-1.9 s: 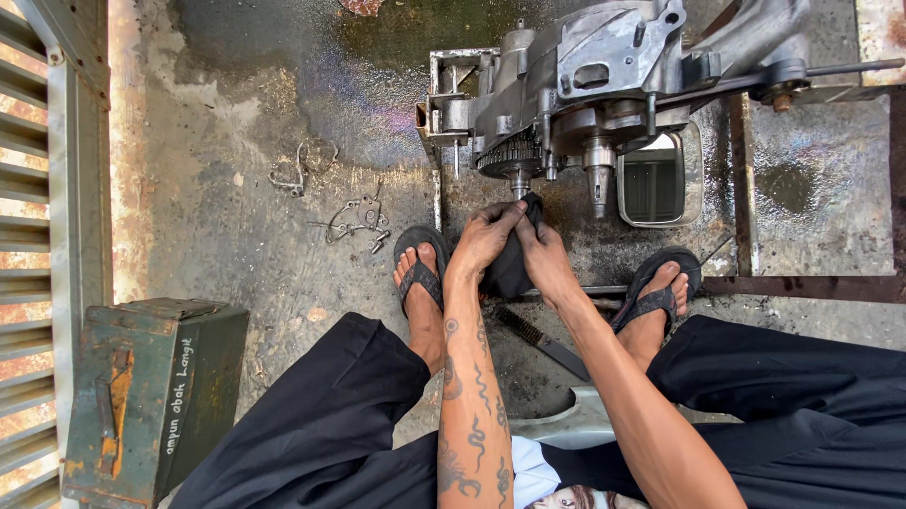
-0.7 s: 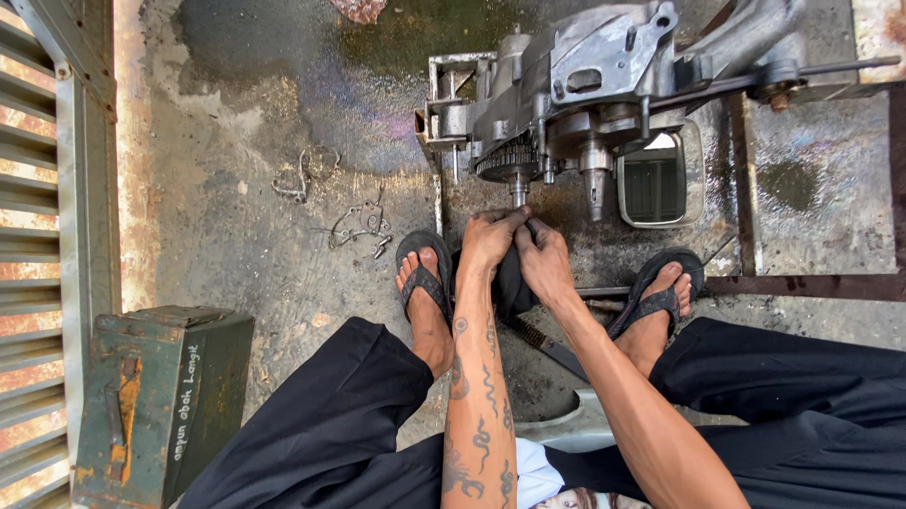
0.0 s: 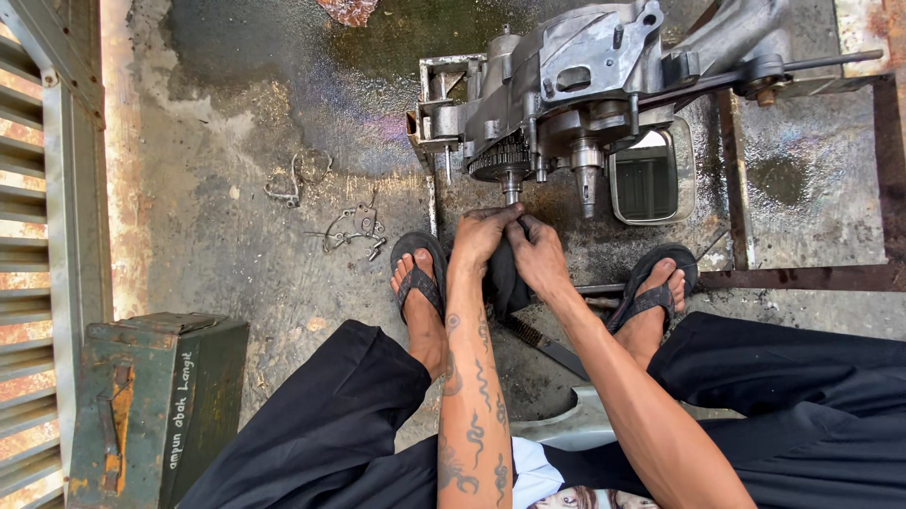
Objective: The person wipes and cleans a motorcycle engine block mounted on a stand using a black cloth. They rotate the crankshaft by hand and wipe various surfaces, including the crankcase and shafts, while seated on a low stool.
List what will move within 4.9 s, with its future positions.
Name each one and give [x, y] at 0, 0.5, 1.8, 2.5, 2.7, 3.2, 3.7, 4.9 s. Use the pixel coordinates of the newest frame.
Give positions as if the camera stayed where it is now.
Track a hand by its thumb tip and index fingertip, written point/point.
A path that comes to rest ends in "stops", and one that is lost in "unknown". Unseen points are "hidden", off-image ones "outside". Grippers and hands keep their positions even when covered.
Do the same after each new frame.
black cloth: [505, 280] [498, 300] [519, 320] [502, 311] [503, 319] [530, 214] [503, 164] [525, 201]
left hand: [525, 205]/[522, 214] [514, 205]/[514, 222] [513, 200]/[517, 219] [491, 241]/[477, 253] [498, 288]/[484, 286] [504, 199]/[483, 172] [521, 189]/[509, 166] [527, 218]/[500, 210]
right hand: [510, 216]/[506, 237] [497, 285]/[506, 277] [516, 216]/[503, 236] [501, 313]/[525, 299] [502, 321]/[501, 311] [586, 206]/[574, 214] [561, 186]/[558, 192] [546, 212]/[561, 208]

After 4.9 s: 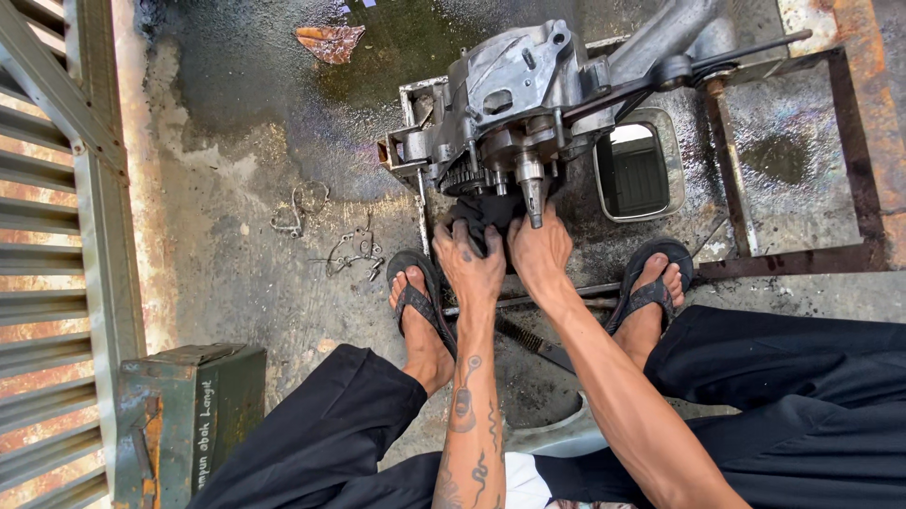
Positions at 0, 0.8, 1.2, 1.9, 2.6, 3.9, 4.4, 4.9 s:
black cloth: [488, 215] [490, 214] [486, 229] [488, 268] [490, 251] [480, 230] [482, 246] [496, 263]
left hand: [494, 231]/[469, 226] [480, 230]/[457, 224] [460, 231]/[447, 220] [463, 224]/[461, 216] [479, 232]/[475, 234] [462, 201]/[447, 201] [444, 221]/[434, 224] [485, 218]/[475, 232]
right hand: [518, 222]/[533, 216] [527, 210]/[529, 207] [527, 218]/[530, 192] [521, 269]/[517, 276] [504, 224]/[510, 227] [505, 213]/[504, 224] [512, 219]/[512, 226] [502, 230]/[510, 241]

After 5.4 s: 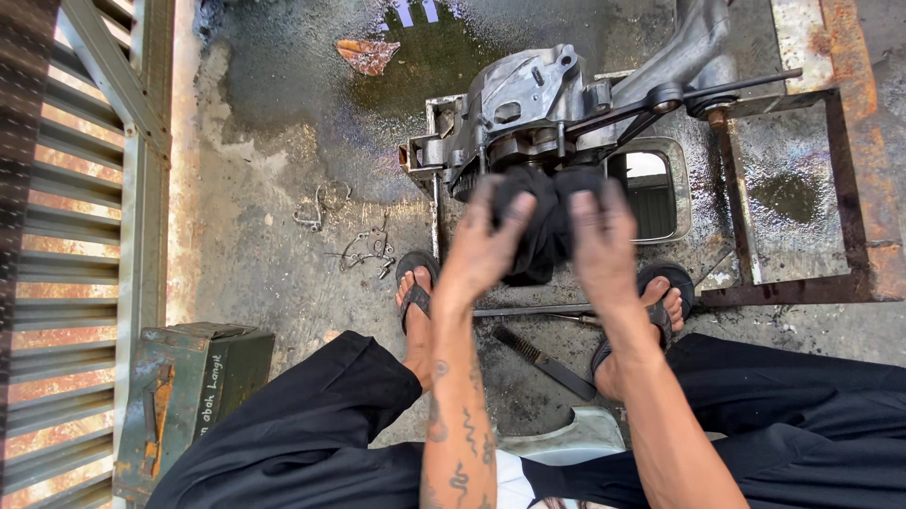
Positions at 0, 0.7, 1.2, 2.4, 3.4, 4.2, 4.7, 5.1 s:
black cloth: [542, 223] [572, 249] [541, 253] [532, 267] [565, 252] [556, 235] stops
left hand: [528, 190]/[508, 182] [551, 172]/[551, 194] [552, 170]/[568, 180] [564, 183]/[549, 191] [587, 173]/[567, 193] [571, 168]/[555, 184] [564, 168]/[540, 180] [564, 172]/[550, 173]
right hand: [580, 196]/[565, 183] [606, 214]/[578, 221] [721, 34]/[726, 79] [656, 107]/[640, 132] [615, 235]/[608, 232] [579, 168]/[563, 175] [620, 152]/[634, 143] [604, 147]/[611, 127]

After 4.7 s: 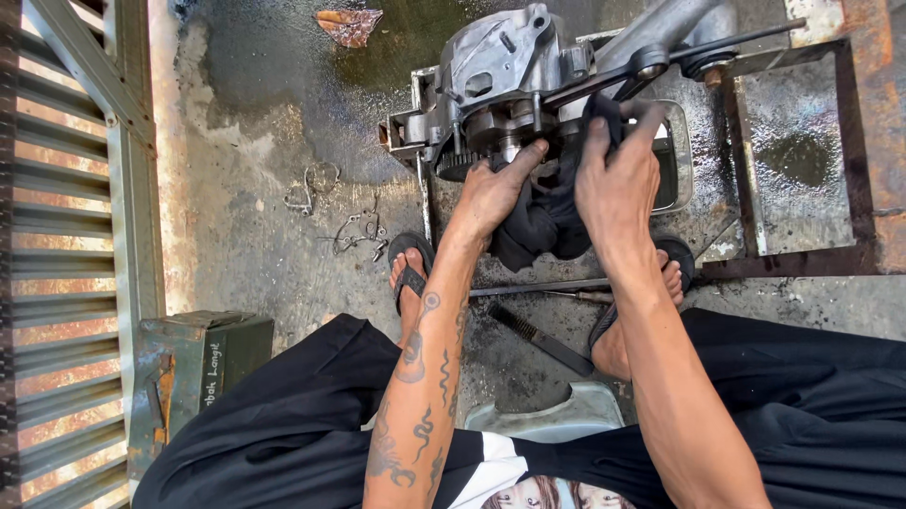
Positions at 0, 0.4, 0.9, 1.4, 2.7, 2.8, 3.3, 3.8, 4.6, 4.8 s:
black cloth: [546, 219] [542, 221] [528, 207] [534, 209] [520, 214] [519, 216] [525, 216] [533, 210] [530, 216] [524, 222]
left hand: [542, 144]/[522, 155] [543, 147]/[533, 148] [540, 148]/[540, 149] [540, 148]/[539, 150] [544, 152]/[533, 173] [542, 153]/[532, 171] [543, 155]/[533, 171] [545, 161]/[531, 175] stops
right hand: [605, 122]/[620, 110] [586, 117]/[595, 94] [571, 106]/[589, 99] [571, 114]/[591, 98] [557, 126]/[559, 118] [556, 131]/[559, 119] [560, 118]/[562, 107] [567, 126]/[565, 116] [569, 120]/[568, 108] [557, 137]/[559, 116]

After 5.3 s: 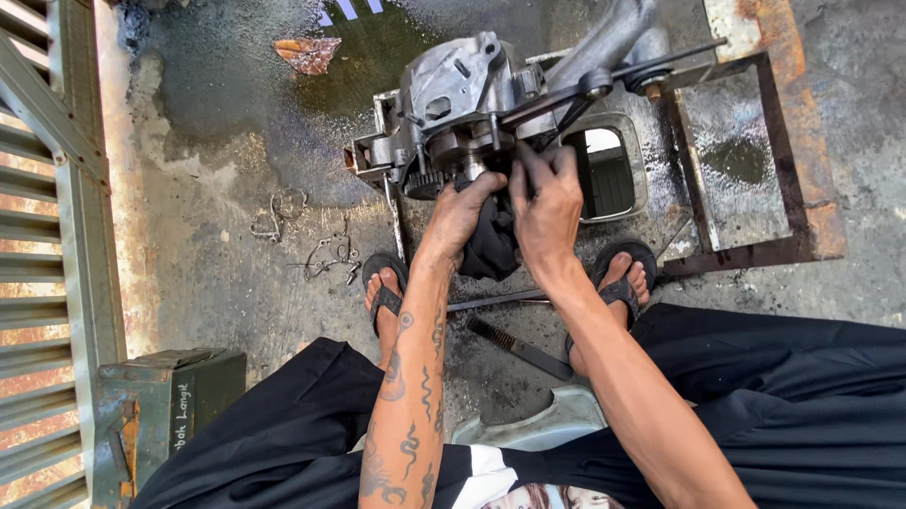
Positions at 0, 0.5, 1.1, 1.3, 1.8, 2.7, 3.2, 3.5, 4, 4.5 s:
black cloth: [493, 238] [489, 239] [492, 262] [495, 247] [516, 210] [517, 214] [523, 216] [509, 219] [513, 227] [542, 216]
left hand: [513, 178]/[500, 194] [504, 176]/[486, 194] [495, 184]/[484, 213] [496, 167]/[474, 198] [511, 149]/[492, 177] [497, 156]/[480, 183] [495, 151]/[487, 180] [494, 151]/[487, 174] [498, 152]/[485, 175] [502, 148]/[498, 180]
right hand: [517, 164]/[516, 149] [508, 164]/[515, 139] [497, 176]/[503, 158] [497, 172]/[499, 171] [528, 179]/[529, 158] [528, 163]/[530, 150] [546, 151]/[548, 134] [520, 144]/[524, 135] [525, 139]/[522, 124] [562, 160]/[560, 147]

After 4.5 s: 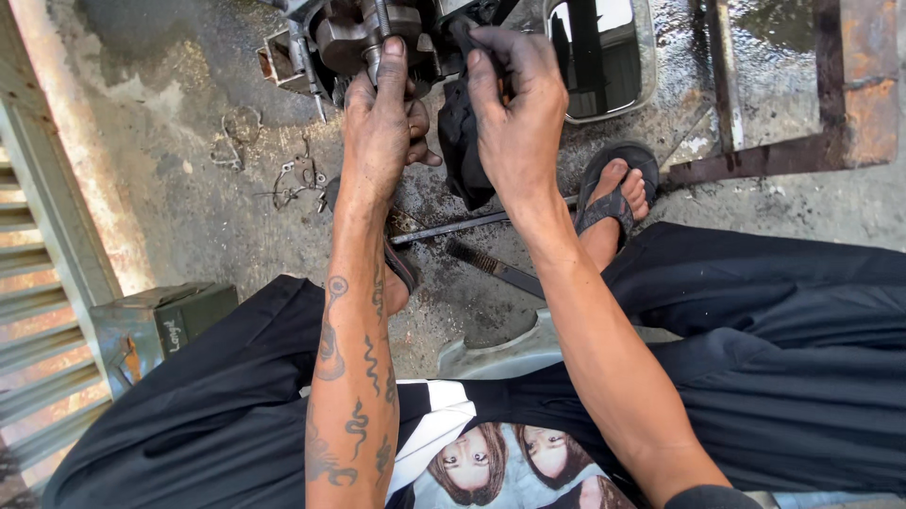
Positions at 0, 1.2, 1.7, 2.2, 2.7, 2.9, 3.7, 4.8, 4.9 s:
black cloth: [462, 139] [448, 146] [443, 156] [441, 158] [451, 139] [443, 132] [453, 126] [439, 150] [435, 151]
left hand: [391, 44]/[407, 91] [389, 48]/[407, 84] [376, 48]/[403, 78] [374, 49]/[407, 72] [377, 47]/[413, 70] [380, 45]/[413, 76] stops
right hand: [480, 54]/[477, 34] [441, 1]/outside [450, 56]/[448, 10] [442, 50]/outside [445, 17]/outside [443, 21]/outside [447, 5]/outside [435, 37]/[442, 25] [433, 32]/[438, 15]

